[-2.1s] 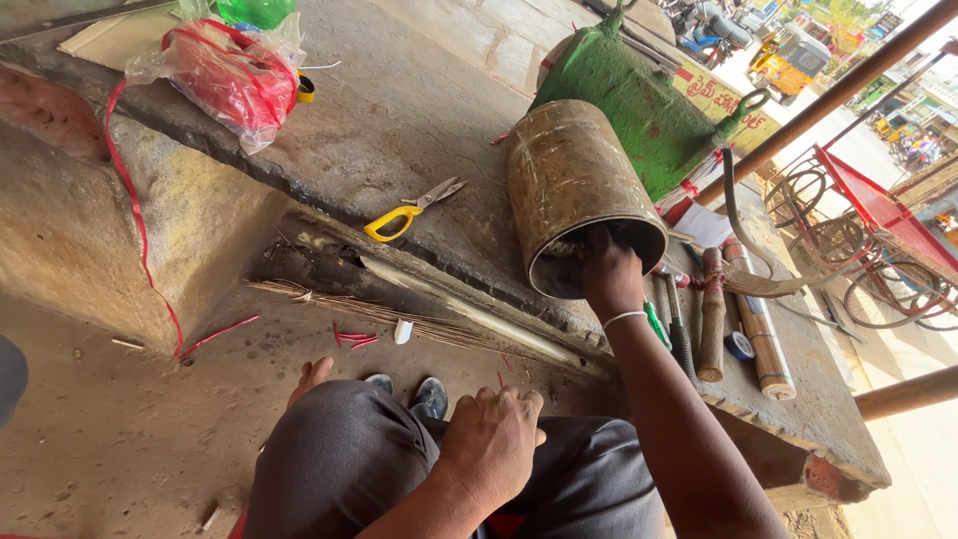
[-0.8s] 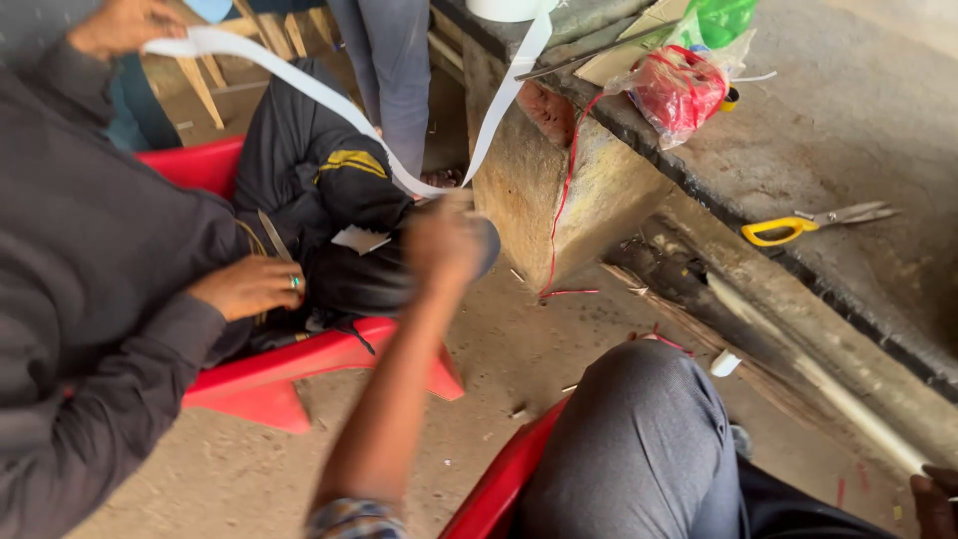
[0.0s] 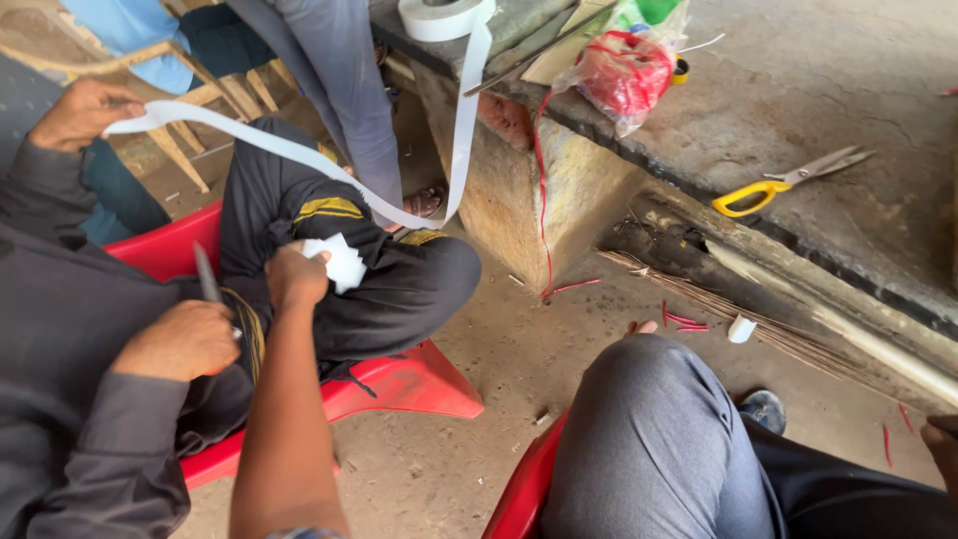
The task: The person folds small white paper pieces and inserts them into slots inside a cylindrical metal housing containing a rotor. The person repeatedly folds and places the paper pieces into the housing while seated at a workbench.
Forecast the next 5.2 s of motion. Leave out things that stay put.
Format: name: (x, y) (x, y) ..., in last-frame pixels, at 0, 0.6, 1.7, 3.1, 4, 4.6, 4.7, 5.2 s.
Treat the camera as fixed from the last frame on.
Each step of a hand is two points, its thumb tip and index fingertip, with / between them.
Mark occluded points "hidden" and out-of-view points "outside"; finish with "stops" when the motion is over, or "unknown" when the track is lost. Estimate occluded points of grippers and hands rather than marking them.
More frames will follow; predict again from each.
yellow-handled scissors: (784, 181) (784, 181) (801, 202) (880, 183) (837, 198) (833, 213) stops
stack of white paper pieces: (337, 262) (804, 135) (758, 122) (817, 176) (816, 184) stops
single white paper strip: hidden hidden hidden hidden (761, 194) (722, 219) (693, 230) (898, 500)
left hand: (327, 256)/(318, 248) (744, 131)/(744, 103) (702, 138)/(709, 120) (733, 203)/(768, 199) (729, 194)/(744, 190) (686, 186)/(698, 194) (690, 195)/(705, 200) (919, 453)/(940, 432)
right hand: (891, 400)/(903, 405) (866, 445)/(872, 433) (744, 261)/(741, 224) (903, 222)/(904, 213) (817, 234)/(839, 211) (830, 289)/(865, 248) (857, 333)/(871, 313) (898, 480)/(924, 436)

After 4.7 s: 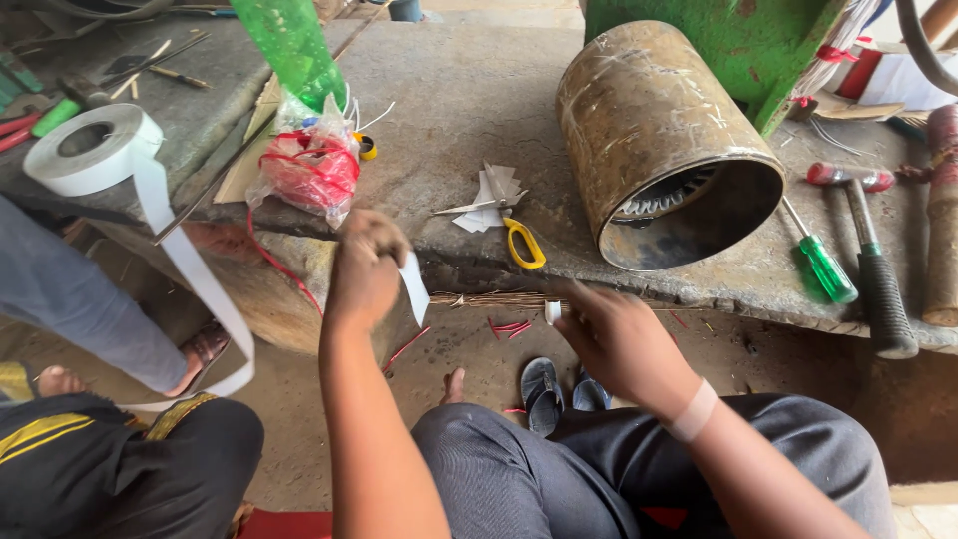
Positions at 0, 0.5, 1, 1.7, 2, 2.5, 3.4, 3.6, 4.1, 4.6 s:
single white paper strip: (413, 287) (643, 440) (632, 466) (637, 456) (640, 458) (645, 456) (639, 441) (644, 430) (645, 439) (644, 444)
left hand: (396, 258)/(406, 260) (631, 400)/(635, 374) (643, 410)/(636, 396) (647, 406)/(640, 392) (646, 405)/(639, 392) (648, 408)/(639, 393) (651, 415)/(650, 416) (648, 415)/(646, 413) (653, 425)/(650, 424) (654, 421)/(653, 421)
right hand: (556, 323)/(559, 300) (641, 419)/(641, 370) (652, 415)/(644, 405) (653, 410)/(642, 389) (655, 412)/(646, 394) (660, 406)/(653, 396) (660, 417)/(652, 414) (661, 417)/(653, 414) (666, 423)/(652, 412) (672, 417)/(662, 413)

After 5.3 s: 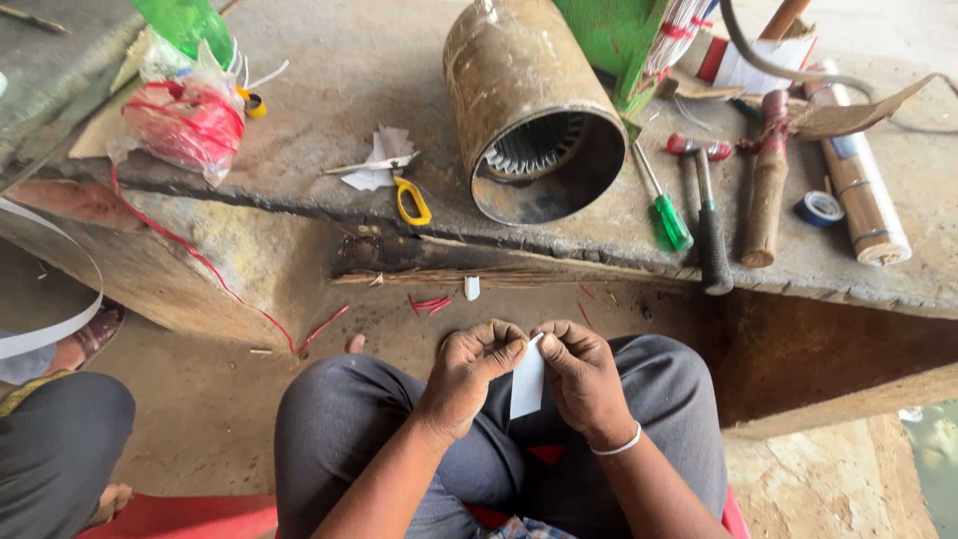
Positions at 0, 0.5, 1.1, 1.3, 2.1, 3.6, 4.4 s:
single white paper strip: (527, 377) (519, 379) (506, 379) (514, 378) (508, 369) (505, 389) (501, 376)
left hand: (517, 344)/(524, 344) (514, 335)/(519, 337) (521, 351)/(521, 351) (519, 350)/(520, 350) (496, 334)/(500, 309) (507, 345)/(502, 332) (511, 344)/(511, 346)
right hand: (548, 338)/(537, 335) (544, 343)/(536, 348) (541, 345)/(532, 341) (539, 347)/(531, 344) (512, 349)/(515, 316) (524, 346)/(521, 339) (529, 349)/(522, 343)

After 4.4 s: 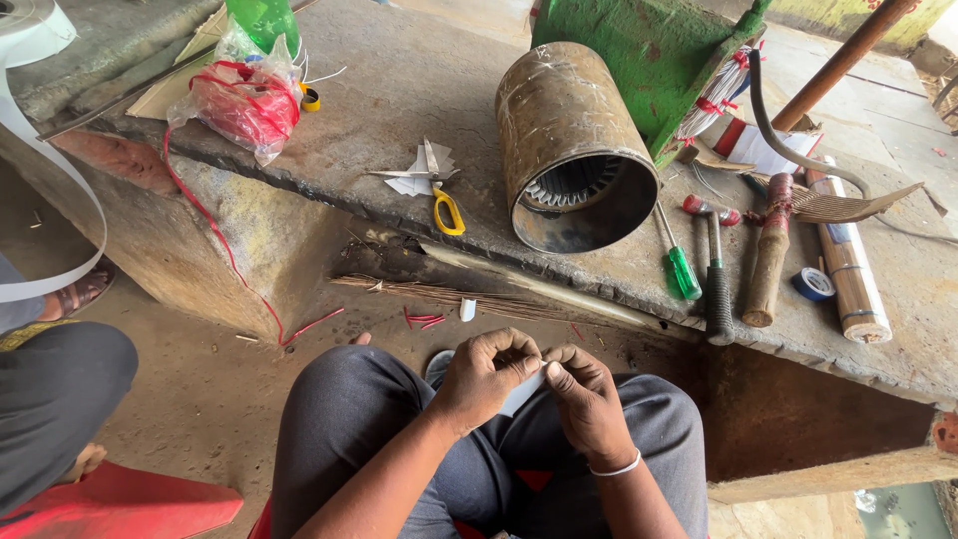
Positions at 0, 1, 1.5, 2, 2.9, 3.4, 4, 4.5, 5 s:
single white paper strip: (522, 391) (532, 391) (527, 392) (520, 394) (554, 336) (528, 354) (530, 367) (532, 370) (530, 388)
left hand: (538, 361)/(537, 363) (538, 357)/(543, 359) (537, 358)/(542, 357) (531, 366)/(534, 366) (516, 347)/(519, 348) (537, 355)/(528, 331) (531, 349)/(529, 345) (533, 355)/(534, 357) (537, 348)/(534, 347)
right hand: (552, 369)/(544, 362) (562, 358)/(552, 352) (560, 362)/(552, 361) (553, 365)/(547, 364) (604, 338)/(594, 336) (560, 356)/(556, 356) (542, 367)/(540, 357) (536, 367)/(537, 368) (550, 362)/(542, 357)

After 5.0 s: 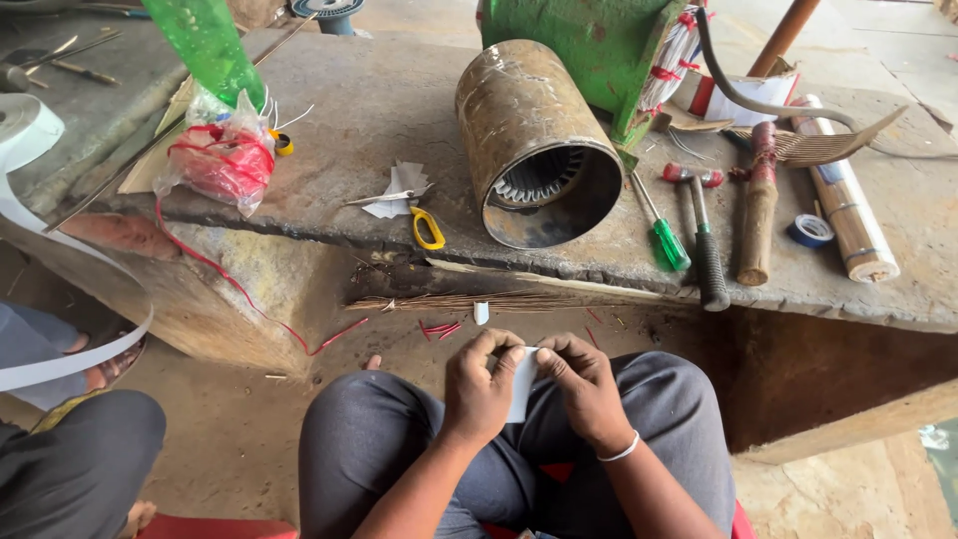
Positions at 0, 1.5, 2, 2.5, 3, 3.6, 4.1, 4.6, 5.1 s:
single white paper strip: (522, 385) (531, 379) (516, 363) (519, 385) (530, 366) (528, 366) (531, 375) (558, 338) (530, 373)
left hand: (520, 345)/(518, 344) (532, 351)/(530, 345) (512, 347)/(513, 348) (523, 343)/(520, 330) (523, 356)/(525, 358) (523, 361)/(523, 340) (510, 355)/(503, 358) (522, 348)/(525, 340) (511, 355)/(519, 343)
right hand: (540, 356)/(533, 352) (563, 346)/(559, 342) (559, 345)/(555, 343) (546, 358)/(542, 352) (541, 357)/(540, 357) (542, 355)/(541, 350) (538, 375)/(539, 367) (597, 328)/(599, 326) (566, 339)/(582, 306)

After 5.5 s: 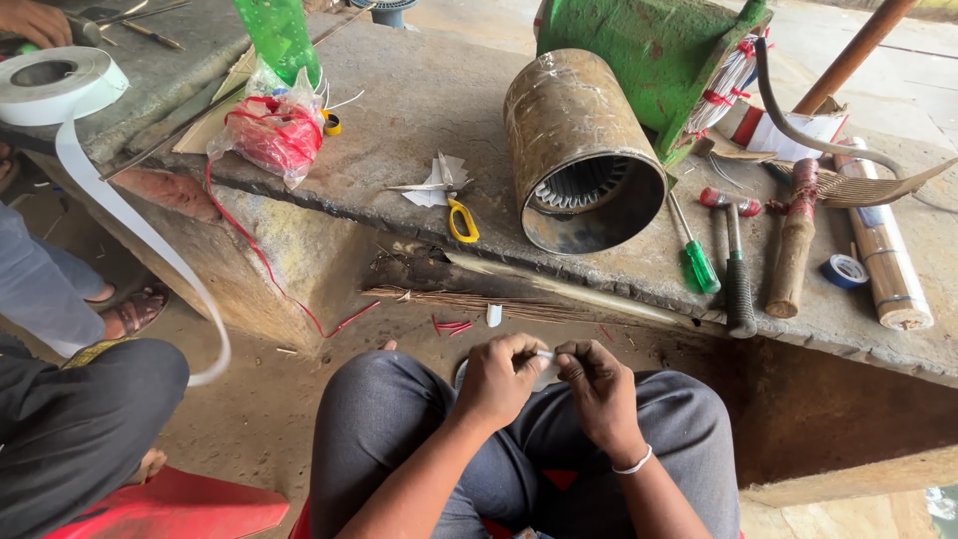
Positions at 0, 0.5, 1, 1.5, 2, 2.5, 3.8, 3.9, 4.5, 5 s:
single white paper strip: (545, 368) (553, 372) (561, 371) (550, 371) (549, 384) (556, 392) (544, 357) (539, 355) (524, 336) (608, 196)
left hand: (545, 360)/(542, 341) (551, 359)/(548, 357) (548, 365)/(550, 362) (543, 361)/(541, 355) (540, 365)/(534, 367) (533, 352)/(529, 349) (541, 346)/(542, 336) (537, 341)/(541, 333) (513, 320)/(515, 316) (504, 304)/(496, 274)
right hand: (559, 360)/(559, 354) (560, 365)/(558, 360) (573, 354)/(573, 354) (554, 368)/(558, 359) (553, 372)/(556, 362) (560, 369)/(563, 362) (546, 388)/(554, 355) (545, 390)/(545, 363) (548, 376)/(538, 349) (607, 225)/(600, 198)

